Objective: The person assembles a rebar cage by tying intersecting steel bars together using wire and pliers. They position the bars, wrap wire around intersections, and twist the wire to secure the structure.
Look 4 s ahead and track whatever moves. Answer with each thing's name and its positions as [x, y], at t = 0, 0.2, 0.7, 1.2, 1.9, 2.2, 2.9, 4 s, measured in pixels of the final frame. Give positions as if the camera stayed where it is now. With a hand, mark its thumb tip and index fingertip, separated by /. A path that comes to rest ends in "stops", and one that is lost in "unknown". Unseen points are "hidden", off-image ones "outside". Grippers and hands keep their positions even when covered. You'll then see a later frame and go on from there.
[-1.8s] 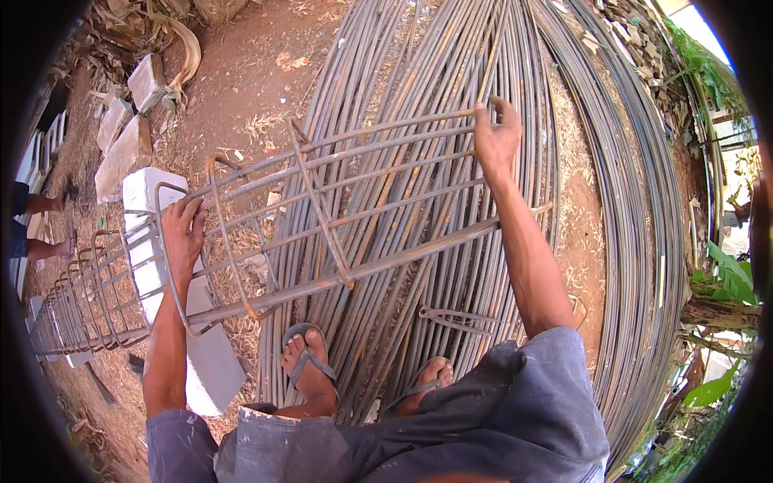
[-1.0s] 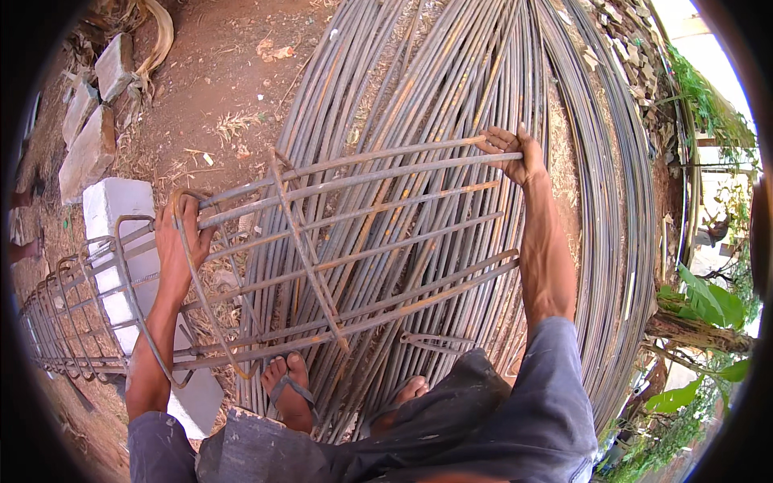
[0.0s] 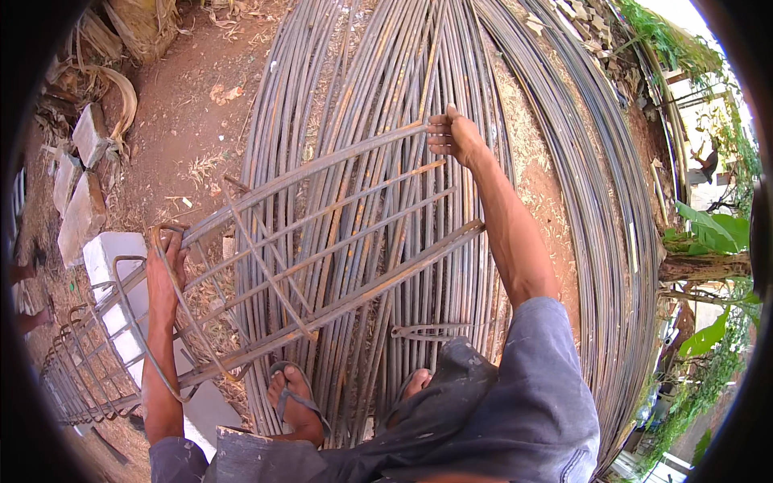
steel rebar cage: [230, 278] [220, 291] [235, 297] [219, 300] [213, 291] stops
left hand: [179, 253]/[175, 232] [164, 262]/[163, 234] [160, 354]/[158, 337] [184, 371]/[176, 353] [173, 359]/[169, 348] [173, 356]/[167, 356] [175, 356]/[170, 352] [168, 358]/[163, 355]
right hand: [449, 105]/[430, 121] [455, 112]/[450, 118] [517, 159]/[478, 155] [463, 155]/[431, 174] [462, 199]/[449, 203] [451, 200]/[448, 198] [462, 198]/[457, 198] [459, 205]/[451, 204]

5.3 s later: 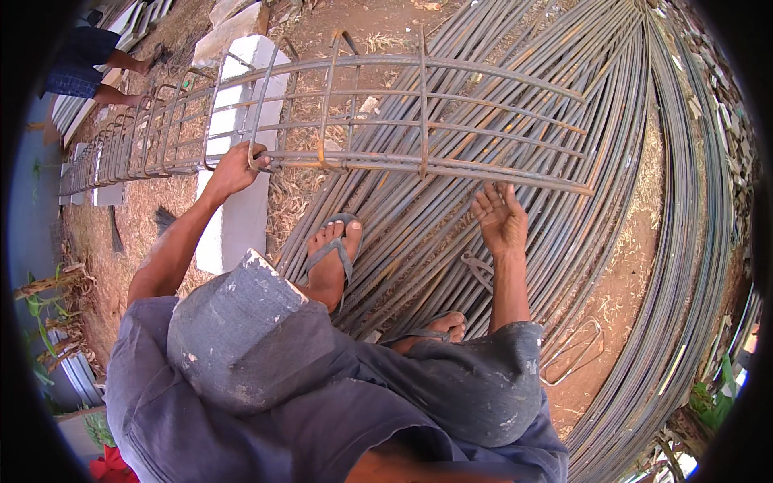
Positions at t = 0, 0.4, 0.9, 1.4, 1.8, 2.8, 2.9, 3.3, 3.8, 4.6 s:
steel rebar cage: [284, 115] [287, 116] [285, 113] [292, 126] [323, 110] [350, 109] [350, 102] [314, 96] [274, 110] [281, 118]
piece of thin tie wire: hidden hidden hidden hidden hidden [491, 284] [484, 285] [512, 268] [451, 248] [436, 165]
left hand: [265, 157]/[260, 155] [281, 184]/[284, 176] [436, 164]/[409, 147] [431, 137]/[416, 156] [426, 149]/[405, 145] [430, 150]/[410, 154] [433, 139]/[412, 139] [431, 152]/[398, 145] [434, 151]/[409, 142] [430, 155]/[410, 134]
right hand: [513, 185]/[498, 182] [486, 158]/[481, 156] [482, 157]/[475, 149] [542, 248]/[541, 245] [476, 281]/[482, 272] [488, 286]/[491, 284] [477, 288]/[480, 286] [511, 271]/[508, 264] [449, 254]/[445, 241] [446, 155]/[447, 133]

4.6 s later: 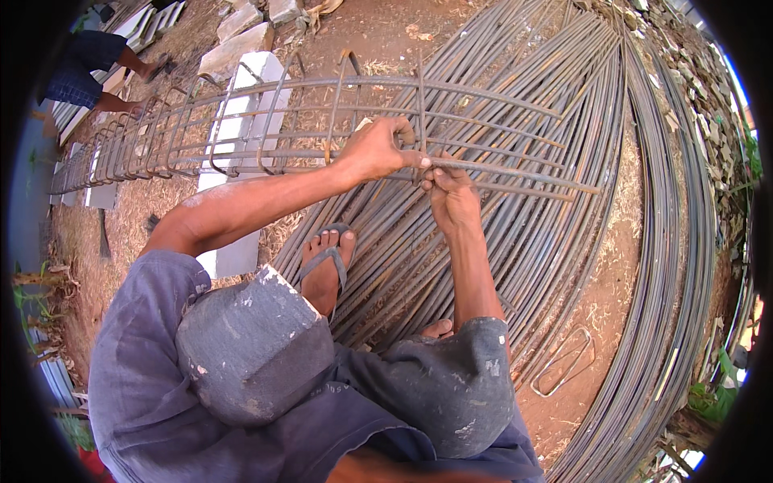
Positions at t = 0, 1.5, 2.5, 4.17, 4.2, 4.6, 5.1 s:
steel rebar cage: [290, 123] [289, 113] [293, 115] [276, 131] [281, 128] [306, 109] [270, 124]
piece of thin tie wire: [428, 176] [419, 165] [415, 164] [434, 161] [439, 161] [457, 197] [474, 234]
left hand: [424, 163]/[405, 146] [394, 139]/[410, 142] [409, 164]/[410, 154] [430, 177]/[433, 163] [431, 177]/[433, 163] [443, 143]/[418, 153] [437, 137]/[425, 149]
right hand: [437, 166]/[438, 148] [410, 169]/[420, 175] [420, 170]/[421, 176] [458, 168]/[456, 170] [467, 164]/[465, 166] [482, 225]/[480, 221] [481, 305]/[488, 275]

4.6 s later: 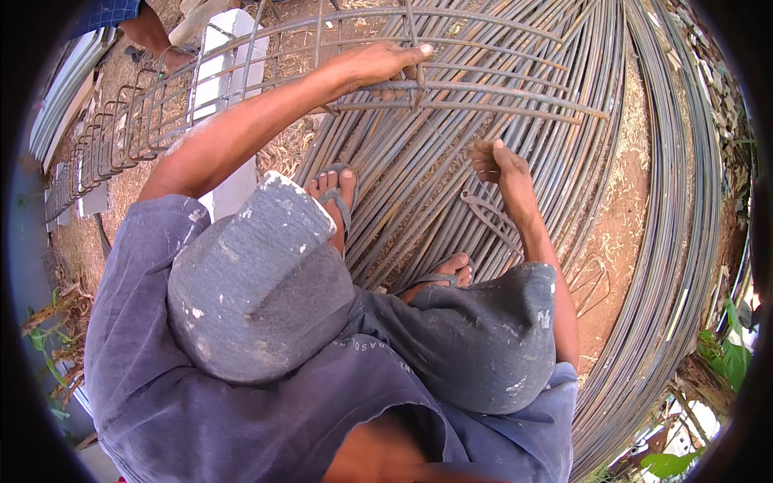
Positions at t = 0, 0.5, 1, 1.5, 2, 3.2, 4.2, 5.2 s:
steel rebar cage: [278, 54] [245, 74] [247, 69] [251, 70] [317, 50] [240, 66] stops
metal tying pliers: [489, 217] [482, 207] [418, 147] [421, 146] [535, 161] [471, 140] [467, 122] [485, 101]
piece of thin tie wire: [454, 119] [477, 158] [492, 188] [492, 188] [492, 188] hidden hidden hidden
left hand: [432, 66]/[406, 80] [425, 61]/[413, 75] [422, 65]/[409, 80] [422, 68]/[410, 82] [444, 66]/[430, 88] [438, 86]/[459, 57] [502, 189]/[508, 177] [555, 120]/[557, 105]
right hand: [484, 149]/[480, 146] [490, 234]/[494, 203] [411, 167]/[433, 139] [411, 169]/[423, 143] [539, 189]/[539, 162] [488, 120]/[473, 179] [468, 230]/[478, 230] [538, 178]/[582, 141]

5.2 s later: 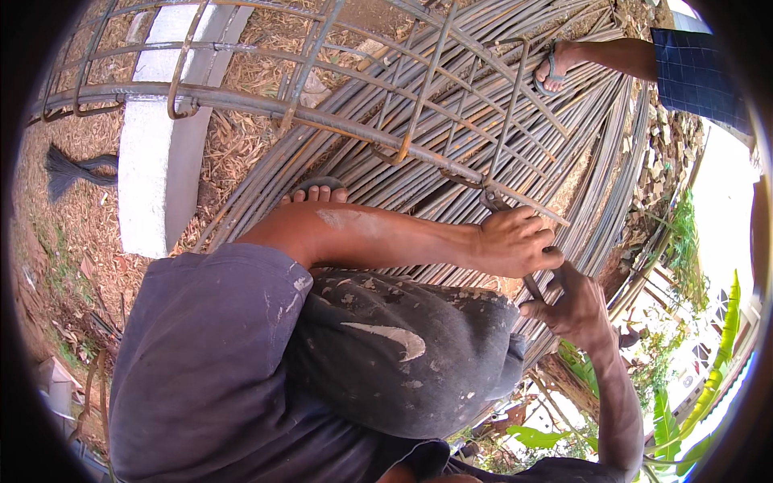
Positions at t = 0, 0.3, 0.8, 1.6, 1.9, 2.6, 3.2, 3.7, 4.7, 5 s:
metal tying pliers: [505, 214] [530, 239] [505, 281] [484, 295] [473, 302] outside hidden hidden hidden hidden
left hand: [542, 257]/[549, 249] [541, 244]/[556, 236] [483, 270]/[491, 259] [421, 256]/[421, 247] [427, 302]/[424, 291] outside unknown
right hand: [522, 307]/[548, 274] [559, 265]/[571, 251] [493, 292]/[506, 286] [459, 262]/[446, 249] [480, 272]/[454, 278] outside unknown

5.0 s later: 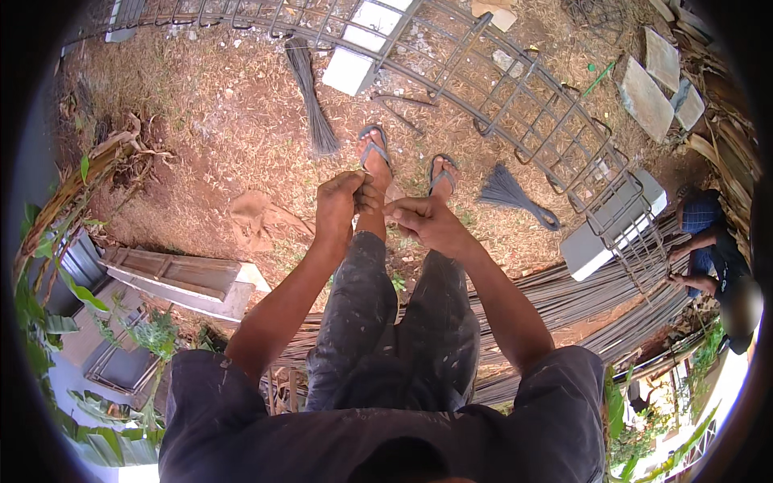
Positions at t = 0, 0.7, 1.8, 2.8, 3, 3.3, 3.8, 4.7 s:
piece of thin tie wire: [377, 208] [466, 160] [427, 110] [407, 111] [410, 113] [410, 106] [430, 90] [424, 86]
left hand: [359, 173]/[371, 181] [421, 96]/[434, 79] [435, 107]/[419, 93] [425, 84]/[407, 79] [435, 84]/[422, 80] [437, 81]/[426, 78] [435, 90]/[420, 83] [430, 89]/[415, 82]
right hand: [394, 216]/[388, 218] [471, 166]/[471, 160] [425, 108]/[421, 111] [406, 130]/[413, 123] [418, 122]/[428, 115] [411, 120]/[420, 107] [436, 88]/[438, 78] [439, 81]/[431, 80]

